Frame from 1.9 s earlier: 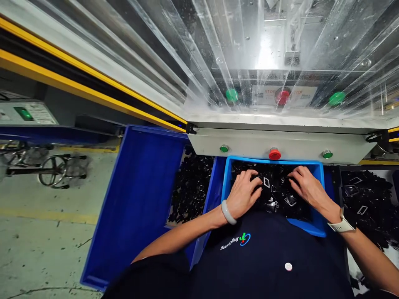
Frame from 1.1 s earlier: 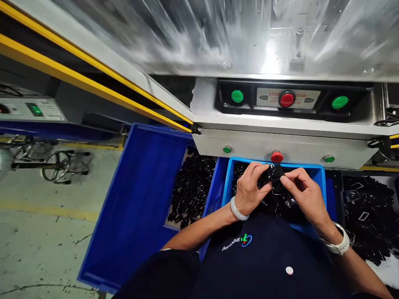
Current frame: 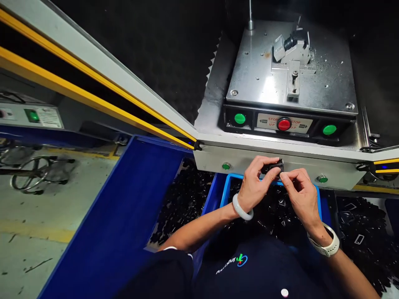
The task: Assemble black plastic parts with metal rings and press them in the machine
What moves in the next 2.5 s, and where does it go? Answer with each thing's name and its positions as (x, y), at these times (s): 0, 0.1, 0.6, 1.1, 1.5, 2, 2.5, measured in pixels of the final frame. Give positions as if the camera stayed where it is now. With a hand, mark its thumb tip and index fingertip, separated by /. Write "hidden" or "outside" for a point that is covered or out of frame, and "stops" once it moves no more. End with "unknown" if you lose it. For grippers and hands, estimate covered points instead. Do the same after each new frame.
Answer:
black plastic buckle with metal ring: (294, 39) (294, 39) (310, 28) hidden hidden hidden hidden
black plastic buckle with metal ring: (274, 167) (273, 145) (281, 36) (292, 44) (292, 44) hidden hidden
left hand: (277, 170)/(279, 161) (275, 142)/(276, 136) (274, 13)/(272, 40) (274, 67)/(269, 56) (231, 167)/(223, 155) (232, 184)/(236, 179) (243, 196)/(245, 191)
right hand: (281, 174)/(281, 180) (287, 153)/(281, 156) (303, 40)/(316, 29) (344, 204)/(343, 188) (323, 180)/(322, 177) (298, 190)/(300, 190) (275, 194)/(274, 193)

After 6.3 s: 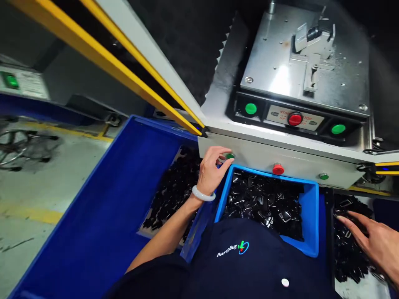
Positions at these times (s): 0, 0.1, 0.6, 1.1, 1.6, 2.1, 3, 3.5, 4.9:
black plastic buckle with metal ring: (315, 33) (315, 33) hidden hidden hidden hidden (335, 24) hidden hidden
black plastic buckle with metal ring: hidden hidden hidden hidden (270, 184) (283, 181) (304, 22) (326, 30) (326, 30)
left hand: (233, 159)/(231, 152) (236, 158)/(231, 146) (231, 154)/(227, 146) (268, 209)/(259, 208) (260, 189)/(261, 180) (276, 190)/(274, 180) (302, 9)/(297, 21) (286, 76)/(289, 69) (266, 192)/(272, 197)

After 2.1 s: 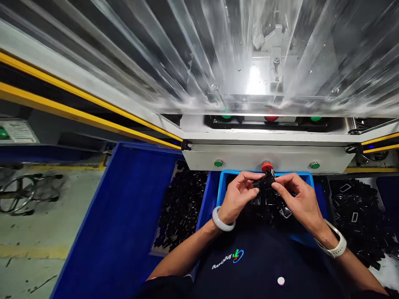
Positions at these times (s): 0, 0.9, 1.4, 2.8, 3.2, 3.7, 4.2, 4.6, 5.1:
black plastic buckle with metal ring: (266, 178) (253, 12) (274, 15) (274, 15) (274, 15) (274, 15) (274, 15) (278, 10) hidden
black plastic buckle with metal ring: hidden hidden hidden (260, 200) (264, 190) (268, 179) (253, 108) (255, 14) (275, 17)
left hand: (261, 188)/(259, 178) outside/(248, 13) (247, 72)/(247, 64) (255, 192)/(263, 195) (256, 184)/(263, 184) (265, 178)/(270, 176) (260, 113)/(259, 109) outside/(251, 13) (248, 71)/(248, 66)
right hand: (274, 183)/(276, 184) (272, 10)/outside (336, 188)/(335, 169) (281, 190)/(280, 187) (291, 188)/(294, 179) (276, 183)/(275, 183) (270, 92)/(267, 94) (277, 7)/(289, 9) unknown

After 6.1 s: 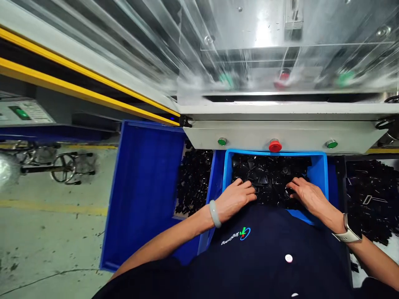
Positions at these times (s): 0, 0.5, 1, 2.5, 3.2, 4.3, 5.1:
black plastic buckle with metal ring: hidden (252, 170) (273, 165) outside stops
black plastic buckle with metal ring: hidden hidden hidden hidden hidden (262, 176) (272, 150)
left hand: (251, 196)/(254, 199) (249, 174)/(255, 167) (262, 167)/(263, 161) outside (223, 139)/(223, 126) (257, 169)/(258, 170) (278, 153)/(279, 145)
right hand: (294, 191)/(290, 189) (297, 183)/(295, 183) (292, 173)/(294, 169) (374, 179)/(379, 148) (337, 143)/(341, 141) (300, 172)/(297, 169) (281, 147)/(282, 149)

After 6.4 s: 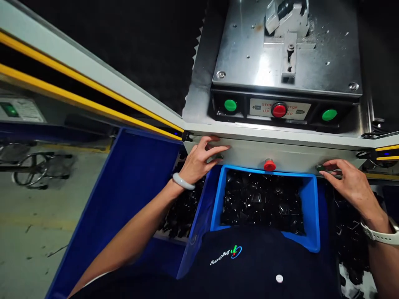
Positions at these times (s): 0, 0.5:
left hand: (221, 158)/(229, 150) (221, 171)/(227, 163)
right hand: (321, 169)/(323, 167) (309, 171)/(309, 166)

